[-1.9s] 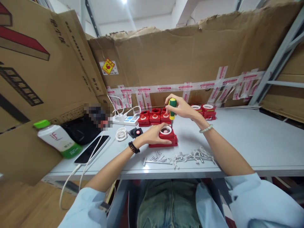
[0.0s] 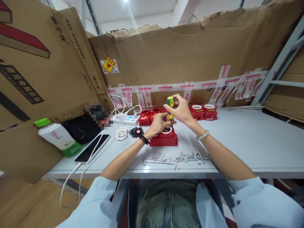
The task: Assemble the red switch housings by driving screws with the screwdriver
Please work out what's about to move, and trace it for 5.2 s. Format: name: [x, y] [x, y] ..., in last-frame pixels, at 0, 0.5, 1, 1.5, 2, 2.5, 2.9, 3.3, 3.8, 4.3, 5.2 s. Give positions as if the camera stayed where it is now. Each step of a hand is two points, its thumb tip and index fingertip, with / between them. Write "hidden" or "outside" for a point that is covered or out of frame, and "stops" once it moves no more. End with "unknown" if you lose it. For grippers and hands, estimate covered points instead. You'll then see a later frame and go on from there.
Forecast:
green and yellow screwdriver: [171, 110] [175, 109] [174, 109] [172, 109] [174, 109] [178, 105] [184, 101] [182, 104] [173, 109] [166, 118] [162, 119]
red switch housing cover: [163, 136] [163, 136] [163, 136] [163, 136] [163, 136] [163, 136] [163, 136] [163, 136] [171, 134] stops
red switch base plate: [163, 142] [163, 142] [163, 142] [163, 142] [163, 142] [163, 142] [163, 142] [163, 142] [172, 141] stops
white plastic ring: [166, 130] [166, 130] [166, 130] [166, 130] [166, 130] [166, 130] [166, 130] [166, 130] [173, 128] stops
left hand: [177, 122]/[171, 122] [178, 123]/[175, 121] [178, 122]/[174, 122] [177, 121]/[172, 119] [175, 127]/[170, 127] [170, 126]/[171, 127] [166, 148]/[166, 150] [159, 152]/[163, 147] [166, 146]/[164, 129] [172, 143]/[169, 133] [172, 143]/[172, 128]

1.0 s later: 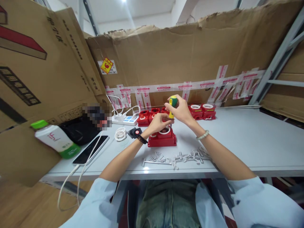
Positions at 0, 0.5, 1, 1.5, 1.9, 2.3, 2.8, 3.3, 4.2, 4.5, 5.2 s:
green and yellow screwdriver: [172, 110] [171, 110] [172, 109] [177, 105] [182, 102] [180, 104] [171, 109] [165, 118] [160, 120] stops
red switch housing cover: [162, 136] [162, 136] [162, 136] [162, 136] [162, 136] [162, 136] [170, 134] [171, 135] [172, 134] [171, 135] [167, 137]
red switch base plate: [162, 143] [162, 143] [162, 143] [162, 143] [162, 143] [162, 143] [171, 142] [173, 142] [173, 142] [172, 142] [168, 142]
white plastic ring: [164, 130] [164, 130] [164, 130] [164, 130] [164, 130] [164, 130] [172, 128] [171, 129] [173, 128] [167, 125] [167, 125]
left hand: [176, 122]/[173, 122] [176, 121]/[171, 119] [174, 127]/[169, 128] [169, 127]/[169, 127] [165, 148]/[165, 150] [158, 152]/[162, 148] [165, 146]/[163, 129] [171, 143]/[168, 134] [171, 143]/[171, 129] [166, 134]/[165, 135] [167, 135]/[166, 134]

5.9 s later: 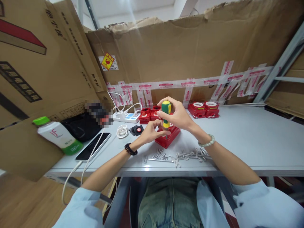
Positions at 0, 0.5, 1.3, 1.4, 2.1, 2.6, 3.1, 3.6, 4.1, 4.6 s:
green and yellow screwdriver: [166, 116] [165, 116] [166, 115] [167, 115] [182, 102] [173, 107] [165, 113] [165, 113] [162, 115] [161, 114]
left hand: [171, 133]/[167, 132] [172, 133]/[169, 129] [168, 138]/[165, 137] [167, 138]/[165, 138] [166, 147]/[166, 147] [160, 140]/[162, 127] [170, 140]/[164, 134] [169, 140]/[164, 135] [169, 140]/[165, 134] [169, 136]/[170, 124]
right hand: [158, 113]/[160, 107] [158, 115]/[159, 107] [159, 112]/[160, 107] [159, 111]/[159, 106] [177, 89]/[178, 84] [166, 98]/[170, 93] [156, 108]/[162, 103] [157, 109]/[163, 104] [152, 109]/[164, 107] [153, 109]/[161, 109]

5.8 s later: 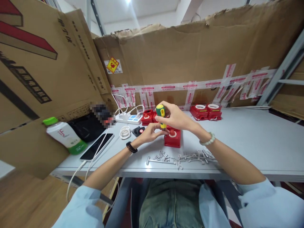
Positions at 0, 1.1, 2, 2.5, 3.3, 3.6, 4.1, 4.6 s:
green and yellow screwdriver: [162, 117] [164, 116] [160, 116] [162, 116] [177, 108] [187, 107] [194, 133] [196, 135]
red switch housing cover: [173, 135] [173, 135] [173, 135] [173, 135] [173, 135] [173, 135] [168, 132] [166, 122]
red switch base plate: [172, 144] [172, 144] [172, 144] [172, 144] [172, 144] [172, 144] [169, 140] [166, 138]
white plastic ring: [171, 123] [171, 123] [171, 123] [171, 123] [171, 123] [171, 123] [169, 125] [165, 118]
left hand: [169, 133]/[169, 133] [169, 129]/[164, 126] [168, 132]/[165, 128] [166, 137]/[164, 134] [168, 156]/[166, 154] [171, 135]/[165, 123] [165, 144]/[169, 120] [166, 132]/[167, 113]
right hand: [157, 118]/[159, 114] [157, 114]/[161, 109] [156, 116]/[158, 108] [158, 116]/[159, 109] [172, 106]/[174, 98] [180, 108]/[182, 102] [189, 134]/[189, 131] [178, 130]/[176, 112]

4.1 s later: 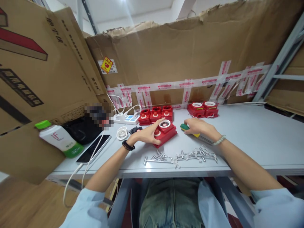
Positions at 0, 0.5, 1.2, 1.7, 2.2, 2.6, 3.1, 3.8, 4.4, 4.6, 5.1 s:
red switch housing cover: [163, 131] [161, 121] [179, 102] [177, 105] [175, 108] [175, 109] [174, 109] [170, 113] [168, 123] [167, 117] [170, 120]
red switch base plate: [166, 139] [163, 137] [168, 135] [164, 133] [160, 136] stops
white plastic ring: [165, 124] [161, 117] [184, 98] [182, 101] [180, 103] [179, 104] [179, 104] [167, 111] [164, 116] stops
black square plate with red button: hidden [165, 129] [165, 125] [164, 125] [164, 125] [164, 125] [139, 125] [132, 131] stops
left hand: [163, 143]/[166, 119] [163, 131]/[163, 112] [172, 141]/[171, 139] [168, 141]/[168, 143] [129, 142]/[129, 142] [165, 132]/[164, 119] [143, 129]/[143, 120] [172, 118]/[173, 104] [165, 119]/[168, 109] [162, 112]/[164, 111] [164, 124]/[166, 110]
right hand: [187, 132]/[187, 129] [175, 129]/[173, 110] [179, 108]/[186, 97] [176, 112]/[183, 99] [175, 114]/[181, 100] [175, 114]/[181, 101] [175, 114]/[181, 101] [171, 125]/[173, 100] [171, 122]/[164, 115] [167, 131]/[166, 108] [170, 126]/[167, 110]

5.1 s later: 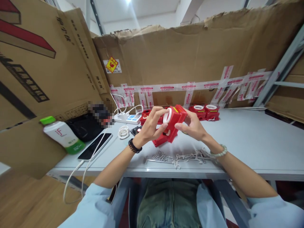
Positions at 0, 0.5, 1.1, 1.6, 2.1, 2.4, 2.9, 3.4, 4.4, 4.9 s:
red switch housing cover: [175, 121] [171, 126] [166, 124] [173, 116] [168, 120] [175, 113] [178, 111] [178, 111] [179, 111] [166, 115]
white plastic ring: [169, 115] [164, 120] [159, 123] [167, 115] [147, 122] [138, 125] [122, 141] [122, 130] [126, 129] [123, 132]
left hand: [166, 124]/[169, 112] [166, 122]/[167, 114] [160, 110]/[163, 122] [167, 118]/[168, 109] unknown
right hand: [173, 127]/[170, 111] [171, 129]/[167, 119] [171, 126]/[161, 119] [170, 130]/[172, 106] [173, 125]/[163, 122] [172, 124]/[177, 103] [172, 121]/[180, 101] [171, 121]/[180, 102] [173, 120]/[178, 104] [175, 118]/[179, 102]

